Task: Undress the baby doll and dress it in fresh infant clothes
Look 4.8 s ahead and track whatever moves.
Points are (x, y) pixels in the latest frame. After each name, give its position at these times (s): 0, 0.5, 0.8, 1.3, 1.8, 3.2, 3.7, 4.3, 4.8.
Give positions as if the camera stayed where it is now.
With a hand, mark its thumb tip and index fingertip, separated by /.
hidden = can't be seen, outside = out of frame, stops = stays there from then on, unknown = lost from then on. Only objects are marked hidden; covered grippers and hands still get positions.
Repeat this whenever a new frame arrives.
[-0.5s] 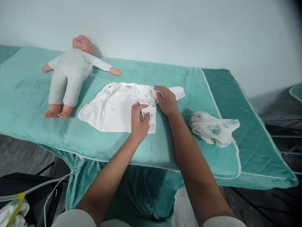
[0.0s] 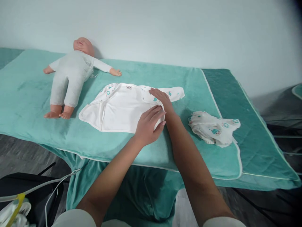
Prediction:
left hand: (164, 122)/(167, 113) (163, 122)/(161, 124) (164, 125)/(163, 127) (167, 131)/(168, 132) (169, 134)/(170, 136) (103, 127)/(105, 125) (91, 113)/(95, 109) (97, 115)/(102, 111) (116, 130)/(117, 127)
right hand: (154, 101)/(147, 92) (148, 100)/(149, 97) (147, 104)/(146, 101) (161, 95)/(158, 90) (144, 101)/(145, 92) (115, 91)/(119, 92) (119, 97)/(121, 93) (122, 93)/(120, 91) (114, 96)/(115, 93)

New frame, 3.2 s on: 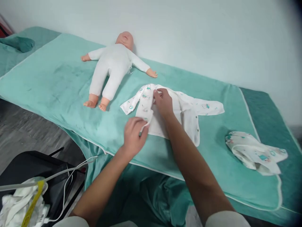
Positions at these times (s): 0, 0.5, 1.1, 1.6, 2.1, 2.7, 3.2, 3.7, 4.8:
white printed baby shirt: (164, 113) (164, 111) (166, 113) (168, 114) (172, 115) (175, 115) (174, 115) (175, 116) (155, 113)
left hand: (147, 126)/(148, 125) (126, 108)/(131, 105) (136, 111)/(140, 108) (153, 131)/(153, 128) (144, 126)/(144, 126) (143, 120)/(139, 130) (128, 123)/(126, 118) (142, 127)/(146, 128) (94, 98)/(87, 88)
right hand: (154, 91)/(156, 92) (155, 97)/(157, 93) (158, 94)/(156, 91) (150, 95)/(150, 92) (147, 100)/(148, 99) (163, 87)/(162, 92) (145, 98)/(142, 91) (138, 96)/(140, 87) (149, 90)/(154, 82)

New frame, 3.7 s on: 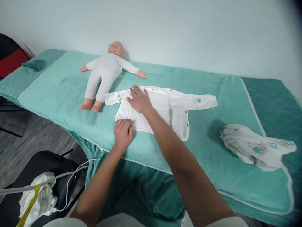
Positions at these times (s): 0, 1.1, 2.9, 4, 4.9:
baby doll with white cloth body: (107, 69) (107, 69) (158, 106) (170, 107) (165, 104)
white printed baby shirt: (152, 112) (129, 109) (129, 109) (137, 110) (138, 107)
left hand: (129, 124)/(133, 125) (86, 102)/(81, 94) unknown
right hand: (127, 97)/(130, 89) (136, 91)/(142, 83) (162, 78)/(168, 70) (140, 91)/(142, 90) (172, 82)/(169, 80)

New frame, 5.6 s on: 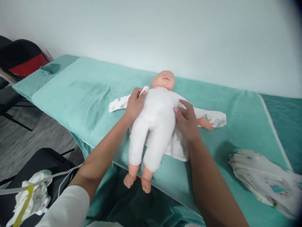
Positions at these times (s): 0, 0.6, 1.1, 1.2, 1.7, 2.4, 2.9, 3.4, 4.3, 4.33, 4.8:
baby doll with white cloth body: (157, 113) (153, 114) (153, 112) (153, 113) (153, 113) (150, 113) (146, 109) (143, 107) (147, 113) (146, 113) (142, 114)
white printed baby shirt: (175, 140) (172, 140) (173, 140) (145, 111) (143, 119) (174, 133) (171, 128) (180, 123) (151, 114) (151, 113) (139, 114)
left hand: (144, 91)/(144, 96) (149, 102)/(150, 102) (139, 121)/(139, 123) (148, 125)/(151, 127) (152, 94)/(153, 91) (181, 109)/(186, 108) (175, 96)/(183, 95) (170, 102)/(173, 100) (147, 96)/(150, 94) (147, 98)/(148, 95) (135, 135)/(137, 131)
right hand: (175, 109)/(178, 102) (169, 111)/(171, 101) (169, 111)/(171, 101) (169, 111)/(172, 101) (169, 111)/(172, 100) (216, 107)/(213, 106) (181, 116)/(188, 121) (235, 105)/(233, 114) (175, 136)/(163, 123) (176, 134)/(164, 122) (151, 98)/(151, 95)

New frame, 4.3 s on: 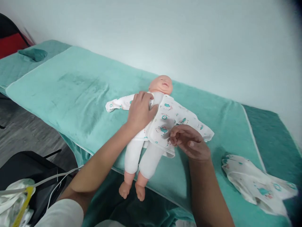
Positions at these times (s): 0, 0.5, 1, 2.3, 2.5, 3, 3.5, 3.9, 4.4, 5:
baby doll with white cloth body: (151, 118) (148, 120) (148, 120) (154, 120) (155, 119) (167, 101) (164, 103) stops
white printed baby shirt: (159, 120) (131, 124) (140, 124) (160, 127) (164, 124) (176, 100) (179, 116) stops
white printed baby pants: (257, 185) (257, 185) (257, 185) (257, 185) (257, 185) (257, 185) (257, 185) (253, 177) (169, 181) outside
left hand: (153, 103)/(155, 100) (140, 141)/(143, 137) (139, 144)/(141, 144) (134, 114)/(137, 112) (138, 111)/(139, 108) (149, 101)/(148, 93) (139, 118)/(138, 110) (127, 146)/(129, 142) (161, 210)/(158, 166) unknown
right hand: (188, 145)/(174, 131) (159, 103)/(158, 99) (157, 93)/(156, 91) (177, 120)/(172, 127) (175, 117)/(171, 121) (193, 101)/(183, 101) (207, 136)/(213, 130) (244, 190)/(252, 181) (197, 211)/(189, 185) unknown

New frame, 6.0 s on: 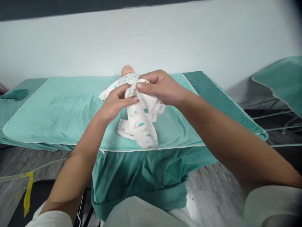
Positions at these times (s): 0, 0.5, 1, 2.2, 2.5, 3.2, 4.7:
white printed baby pants: (142, 115) (132, 108) (118, 115) (138, 119) (136, 116) (137, 125) (146, 127)
left hand: (138, 97)/(128, 91) (125, 103)/(121, 95) (112, 81)/(105, 83) (135, 109)/(135, 107) (129, 98)/(132, 94) (136, 122)/(138, 115) (143, 119)/(144, 118)
right hand: (136, 87)/(146, 96) (145, 71)/(155, 89) (122, 107)/(133, 108) (145, 78)/(141, 89) (142, 88)/(141, 96) (140, 90)/(135, 100) (147, 118)/(145, 117)

